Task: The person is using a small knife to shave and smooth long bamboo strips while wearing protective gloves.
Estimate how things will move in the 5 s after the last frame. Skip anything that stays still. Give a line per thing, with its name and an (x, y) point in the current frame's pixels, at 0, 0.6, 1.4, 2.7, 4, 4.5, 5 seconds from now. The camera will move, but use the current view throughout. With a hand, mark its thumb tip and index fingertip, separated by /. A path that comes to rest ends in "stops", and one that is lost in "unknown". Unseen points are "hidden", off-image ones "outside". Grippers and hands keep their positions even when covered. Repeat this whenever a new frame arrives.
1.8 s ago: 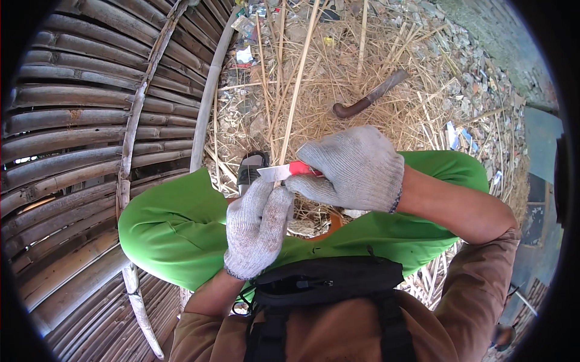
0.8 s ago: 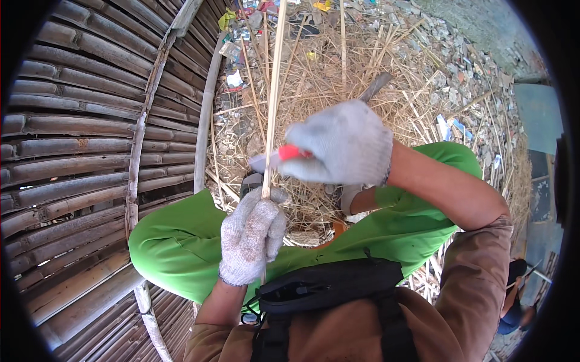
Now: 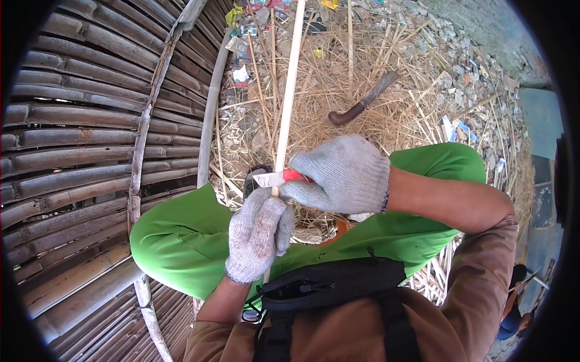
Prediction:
long pale bamboo strip: (285, 122) (276, 131) (287, 124) (296, 122) (298, 131) (331, 120) (313, 148)
small red-handled knife: (286, 176) (294, 156) (291, 171) (298, 138) (321, 104) (336, 78) (351, 55)
left hand: (275, 199)/(287, 197) (273, 198)/(285, 195) (278, 200)/(287, 201) (285, 192)/(297, 186) (288, 203)/(297, 205) (295, 233)/(301, 232) (295, 211)/(306, 210)
right hand: (296, 191)/(313, 176) (308, 150)/(323, 133) (298, 188)/(312, 173) (290, 154)/(303, 150) (313, 126)/(335, 122) (426, 10)/(420, 24) (328, 67)/(337, 87)

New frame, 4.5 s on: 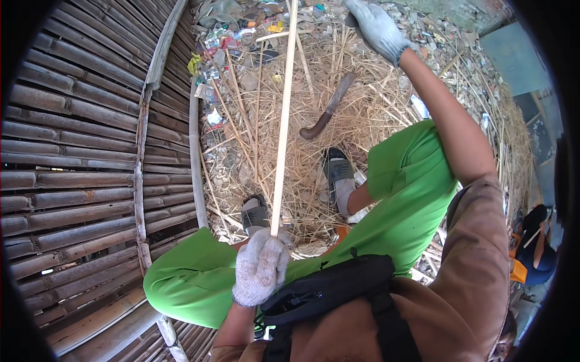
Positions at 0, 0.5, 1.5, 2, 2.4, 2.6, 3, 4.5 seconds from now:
long pale bamboo strip: (283, 136) (272, 164) (250, 170) (245, 167) (282, 162) (271, 162) (268, 176) (263, 180)
small red-handled knife: (274, 99) (281, 74) (267, 189) (264, 181) (323, 29) (301, 39) (275, 104) (272, 142)
left hand: (278, 241)/(286, 240) (273, 222)/(284, 220) (261, 204)/(269, 215) (259, 206)/(268, 213) (282, 225)/(291, 226) (274, 223)/(284, 223) (274, 212)/(284, 213) (273, 219)/(280, 220)
right hand: (336, 4)/(341, 19) (264, 93)/(280, 106) (274, 202)/(290, 183) (271, 194)/(288, 175) (303, 39)/(324, 46) (298, 50)/(311, 49) (258, 125)/(278, 132) (272, 147)/(293, 133)

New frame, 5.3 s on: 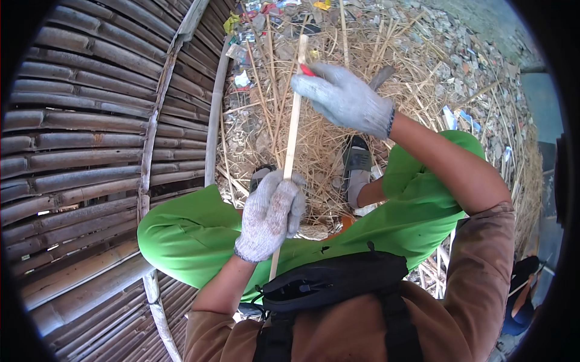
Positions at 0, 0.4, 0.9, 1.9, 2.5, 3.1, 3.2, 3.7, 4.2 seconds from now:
small red-handled knife: (307, 71) (294, 125) (312, 81) (292, 94) (292, 124) (310, 112) (319, 107) (298, 137) (304, 127)
left hand: (289, 183)/(299, 183) (284, 181)/(293, 183) (291, 194)/(299, 196) (295, 176)/(303, 175) (287, 163)/(292, 164) (292, 167)/(300, 172) (286, 170)/(296, 177) (283, 171)/(293, 174) (288, 174)/(300, 183)
right hand: (294, 88)/(308, 94) (296, 144)/(315, 133) (309, 97)/(332, 93) (284, 111)/(300, 106) (290, 139)/(314, 125) (310, 126)/(328, 107) (313, 124)/(334, 105) (297, 149)/(319, 137) (305, 142)/(325, 121)

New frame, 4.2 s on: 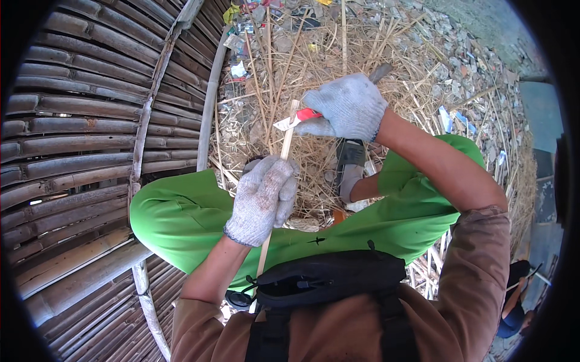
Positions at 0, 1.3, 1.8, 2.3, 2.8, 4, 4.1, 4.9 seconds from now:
long pale bamboo strip: (285, 154) (261, 149) (253, 143) (280, 154) (299, 166) (298, 158) (295, 146) (275, 163)
small red-handled knife: (302, 116) (295, 116) (293, 128) (292, 115) (346, 62) (326, 71) (321, 75) (336, 62)
left hand: (284, 162)/(295, 172) (268, 160)/(272, 162) (256, 151)/(266, 154) (285, 164)/(293, 170) (295, 184)/(304, 195) (301, 167)/(308, 164) (296, 154)/(307, 152) (275, 172)/(285, 175)
right hand: (302, 131)/(322, 112) (298, 128)/(323, 122) (301, 142)/(319, 130) (294, 132)/(317, 115) (339, 76)/(359, 70) (309, 87)/(321, 102) (306, 96)/(321, 105) (335, 70)/(351, 80)

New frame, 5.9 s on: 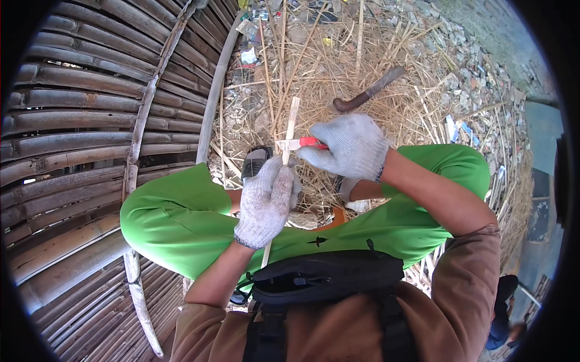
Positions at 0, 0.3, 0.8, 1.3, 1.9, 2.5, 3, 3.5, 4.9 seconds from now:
long pale bamboo strip: (285, 159) (290, 165) (289, 163) (297, 160) (290, 182) (304, 176) (304, 155) (297, 174) (292, 164)
small red-handled knife: (304, 142) (334, 82) (303, 141) (326, 107) (404, 45) (332, 97) (318, 122) (425, 43) (313, 128)
left hand: (290, 170)/(295, 165) (294, 180)/(297, 175) (294, 173)/(295, 165) (298, 174)/(298, 168) (291, 192)/(291, 191) (304, 187)/(312, 169) (304, 164)/(315, 171) (299, 180)/(306, 190) (292, 173)/(299, 176)
right hand: (307, 152)/(330, 144) (336, 96)/(358, 99) (304, 149)/(328, 144) (320, 120)/(345, 114) (392, 53)/(408, 64) (314, 114)/(322, 114) (316, 134)/(338, 129) (401, 43)/(413, 60) (314, 136)/(331, 131)

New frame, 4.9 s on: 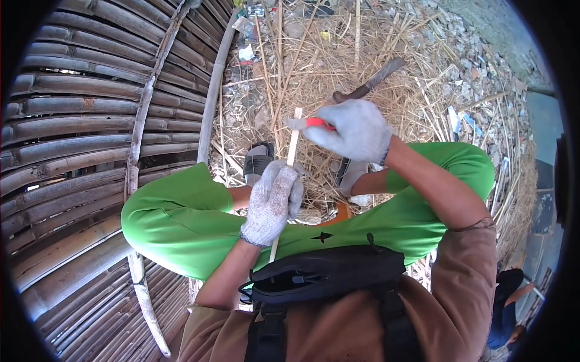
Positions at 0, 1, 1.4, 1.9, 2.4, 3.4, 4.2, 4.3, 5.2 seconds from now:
long pale bamboo strip: (291, 160) (293, 165) (298, 164) (280, 173) (296, 163) (294, 165) (294, 164) (296, 165) (286, 177)
small red-handled knife: (312, 123) (338, 95) (315, 124) (444, 29) (315, 124) (312, 138) (313, 131) (314, 133) (415, 44)
left hand: (291, 169)/(299, 172) (294, 174)/(301, 172) (301, 174)/(305, 172) (286, 181)/(289, 178) (297, 176)/(298, 170) (297, 177)/(303, 178) (298, 177)/(299, 174) (299, 177)/(300, 174) (288, 187)/(291, 188)
right hand: (313, 131)/(330, 125) (337, 103)/(347, 102) (314, 136)/(337, 129) (438, 32)/(445, 52) (313, 135)/(337, 132) (311, 150)/(333, 141) (311, 145)/(334, 140) (311, 148)/(333, 141) (413, 51)/(420, 62)

